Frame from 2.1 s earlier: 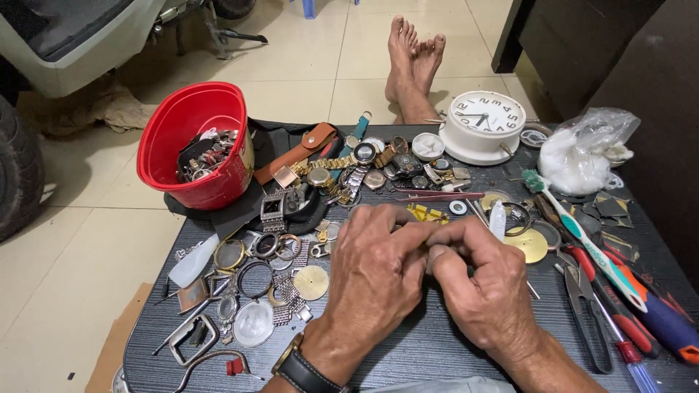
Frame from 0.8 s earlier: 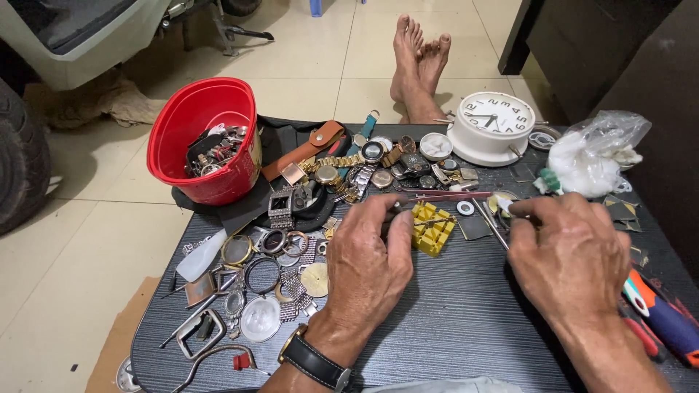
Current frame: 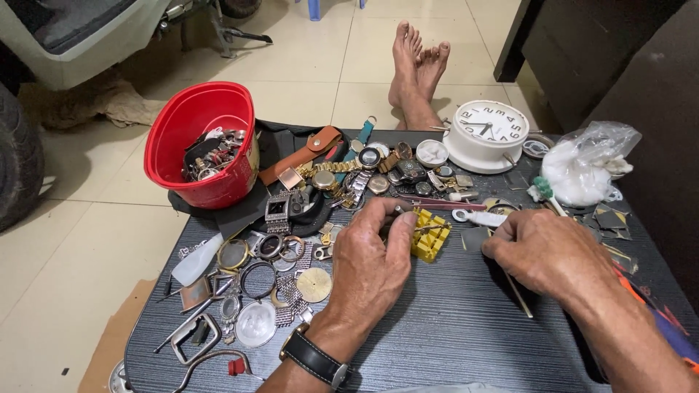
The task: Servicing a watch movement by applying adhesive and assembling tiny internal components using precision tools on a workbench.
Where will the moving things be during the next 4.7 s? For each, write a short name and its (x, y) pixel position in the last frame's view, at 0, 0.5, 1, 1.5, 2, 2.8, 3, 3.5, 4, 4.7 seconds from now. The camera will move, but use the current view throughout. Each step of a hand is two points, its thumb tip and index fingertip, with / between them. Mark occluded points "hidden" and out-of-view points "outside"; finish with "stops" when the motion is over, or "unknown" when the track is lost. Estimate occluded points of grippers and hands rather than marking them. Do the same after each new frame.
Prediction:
small watchmaker's hammer: (506, 273) (507, 269) (498, 215) (518, 211) (468, 215) (459, 223) (459, 223) (457, 223) (456, 222) (452, 225)
metal-band wristwatch: (423, 229) (424, 225) (425, 224) (413, 227) (407, 231) (405, 233) (405, 233) (404, 232) (406, 230) (417, 232)
thin metal pin punch: (399, 210) (401, 207) (399, 206) (382, 200) (379, 202) (376, 207) (375, 207) (377, 208) (382, 207) (399, 209)
small white glue tube: (484, 218) (485, 219) (492, 200) hidden hidden hidden hidden hidden hidden hidden
left hand: (410, 221)/(409, 217) (413, 219)/(412, 215) (412, 219)/(411, 214) (397, 211)/(399, 208) (393, 209)/(396, 213) (383, 213)/(392, 214) (384, 214)/(392, 217) (385, 214)/(394, 219) (388, 213)/(395, 214) (403, 219)/(404, 217)
right hand: (488, 246)/(507, 265) (505, 249)/(511, 265) (487, 237)/(495, 228) (513, 222)/(497, 225) (436, 233)/(456, 230) (429, 226)/(454, 224) (427, 226)/(451, 224) (426, 225)/(453, 223) (426, 225)/(453, 224) (432, 236)/(447, 240)

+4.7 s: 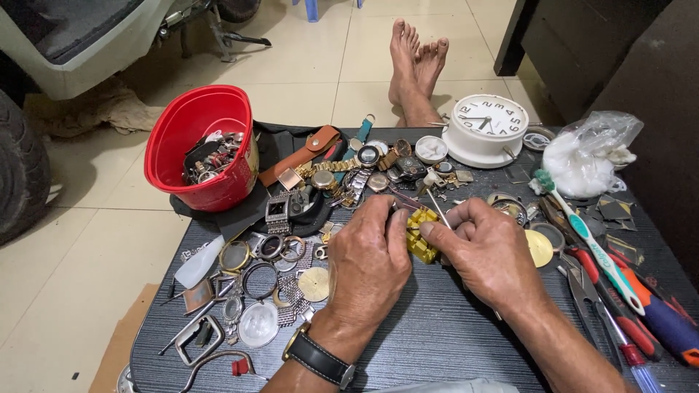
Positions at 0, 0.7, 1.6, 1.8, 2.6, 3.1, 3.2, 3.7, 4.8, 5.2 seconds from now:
small watchmaker's hammer: (444, 219) (440, 220) (439, 218) (436, 221) (459, 231) (454, 233) (455, 233) (455, 232) (455, 232) (447, 219)
metal-band wristwatch: (414, 228) (422, 228) (422, 229) (423, 230) (422, 230) (404, 233) stops
thin metal pin punch: (394, 205) (406, 204) hidden hidden (407, 217) (376, 203) hidden hidden hidden hidden
left hand: (399, 216)/(399, 214) (408, 220)/(408, 219) (408, 225)/(413, 221) (409, 226)/(411, 225) (408, 226)/(407, 220) (388, 214)/(388, 211) (376, 219)/(362, 174) (410, 245)/(386, 224) (394, 240)/(397, 224) (389, 244)/(391, 228)
right hand: (429, 232)/(445, 235) (447, 244)/(446, 222) (453, 243)/(444, 232) (453, 246)/(445, 232) (435, 245)/(456, 222) (429, 246)/(450, 225) (428, 246)/(450, 224) (429, 245)/(453, 223) (431, 244)/(451, 226) (452, 235)/(447, 224)

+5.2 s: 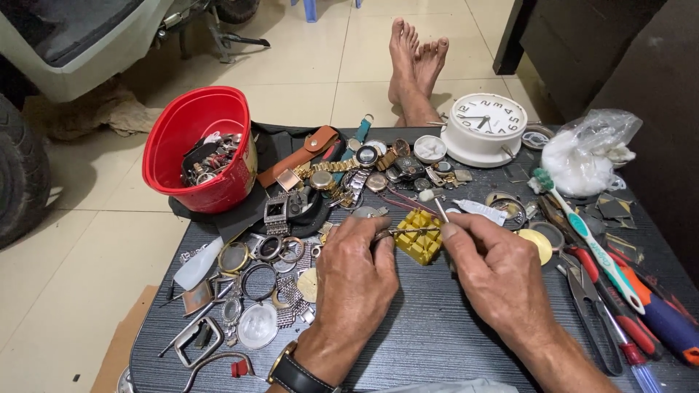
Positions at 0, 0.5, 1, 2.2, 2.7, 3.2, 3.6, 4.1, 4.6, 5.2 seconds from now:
metal-band wristwatch: (400, 231) (397, 231) (399, 231) (400, 231) (400, 231) (401, 230) (414, 229) (424, 229) stops
thin metal pin punch: hidden hidden (372, 209) (372, 209) (372, 209) (375, 209) (391, 208) (403, 214) stops
left hand: (387, 244)/(389, 228) (376, 214)/(348, 160) (391, 216)/(382, 212) (388, 214)/(383, 214) (390, 214)/(384, 214) (393, 217)/(384, 212) (404, 216)/(394, 210) (410, 225)/(402, 228) (411, 229)/(406, 226) (410, 230)/(403, 228)
right hand: (450, 235)/(445, 224) (446, 236)/(440, 233) (445, 236)/(442, 232) (446, 236)/(441, 232) (446, 236)/(441, 232) (446, 236)/(442, 232) (445, 235)/(442, 231) (448, 241)/(447, 224) (455, 234)/(452, 210) (453, 225)/(458, 212)

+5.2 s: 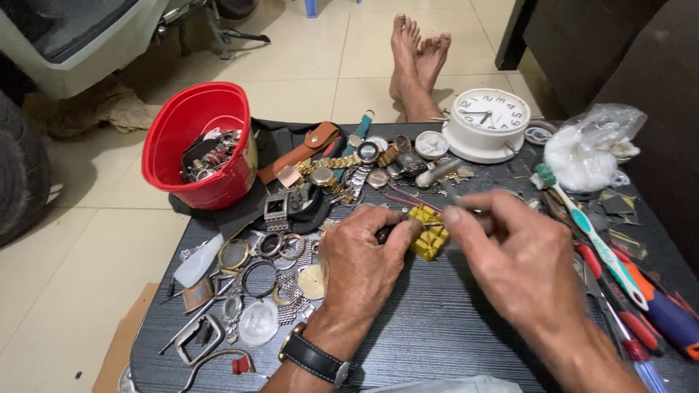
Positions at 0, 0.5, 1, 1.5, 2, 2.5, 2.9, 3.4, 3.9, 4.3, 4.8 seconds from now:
small watchmaker's hammer: (453, 201) (422, 218) (443, 180) (445, 210) (438, 213) (439, 212) (439, 213) (440, 212) (441, 211) (449, 210) (448, 215)
metal-band wristwatch: (425, 225) (385, 234) (404, 230) (400, 228) (402, 226) (390, 224) (385, 228) (386, 228) (388, 222) stops
left hand: (412, 226)/(405, 224) (387, 243)/(392, 231) (398, 240)/(403, 227) (395, 238)/(399, 222) (394, 236)/(403, 230) (394, 230)/(399, 219) (381, 241)/(385, 219) (383, 241)/(385, 222) (384, 225)/(384, 217) stops
right hand: (456, 220)/(461, 207) (398, 228)/(398, 211) (422, 193)/(415, 203) (416, 222)/(436, 235) (413, 222)/(434, 235) (414, 220)/(431, 232) (413, 223)/(430, 234) (415, 220)/(434, 234) (415, 221)/(433, 234) (425, 218)/(437, 230) (420, 227)/(438, 240)

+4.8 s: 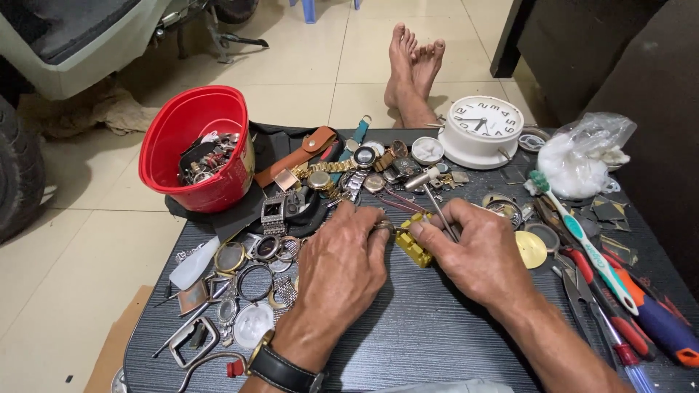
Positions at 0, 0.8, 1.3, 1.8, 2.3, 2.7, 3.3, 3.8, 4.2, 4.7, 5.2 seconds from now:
small watchmaker's hammer: (442, 218) (438, 222) (438, 223) (438, 222) (438, 220) (439, 220) (457, 217) (473, 213) (456, 212) stops
metal-band wristwatch: (386, 226) (388, 220) (375, 226) (364, 242) (370, 240) (378, 229) (392, 228) (406, 227) (396, 227) (401, 226) (403, 226)
left hand: (379, 232)/(380, 225) (386, 230)/(396, 222) (374, 234)/(385, 219) (372, 253)/(366, 233) (386, 242)/(380, 227) (396, 217)/(398, 226) (406, 209)/(408, 210) (364, 194)/(377, 197) (358, 196)/(366, 196) (383, 205)/(382, 197) (388, 214)/(389, 205)
right hand: (415, 231)/(433, 243) (420, 235)/(423, 235) (420, 234)/(424, 232) (416, 236)/(425, 240) (417, 236)/(421, 237) (420, 230)/(423, 229) (425, 221)/(434, 229) (430, 207)/(443, 214) (417, 218)/(440, 224) stops

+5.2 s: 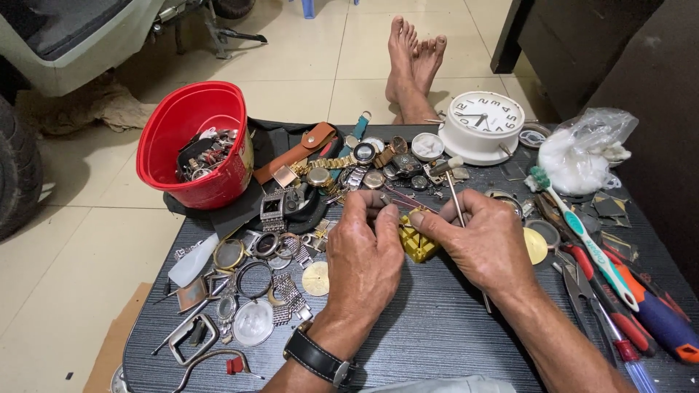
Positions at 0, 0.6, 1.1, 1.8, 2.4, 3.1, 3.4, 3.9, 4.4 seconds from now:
small watchmaker's hammer: (460, 215) (460, 216) (460, 214) (460, 214) (460, 214) (460, 215) (465, 190) (452, 203) (452, 200)
metal-band wristwatch: (404, 224) (406, 226) (411, 228) (409, 227) (408, 225) (412, 228) (426, 227) stops
thin metal pin punch: (386, 200) (388, 200) (393, 199) (389, 200) (389, 200) (395, 199) (411, 200) (413, 203) (413, 207)
left hand: (389, 212)/(390, 203) (390, 211)/(389, 204) (394, 208)/(397, 201) (393, 207)/(395, 204) (393, 208)/(395, 205) (392, 208)/(398, 202) (402, 208)/(411, 205) (407, 218)/(408, 217) (410, 220)/(410, 220)
right hand: (419, 218)/(442, 225) (418, 219)/(443, 226) (420, 221)/(443, 225) (418, 219)/(443, 225) (420, 219)/(443, 225) (421, 217)/(443, 225) (463, 196)/(446, 211) (457, 221)/(455, 205) (461, 220)/(453, 211)

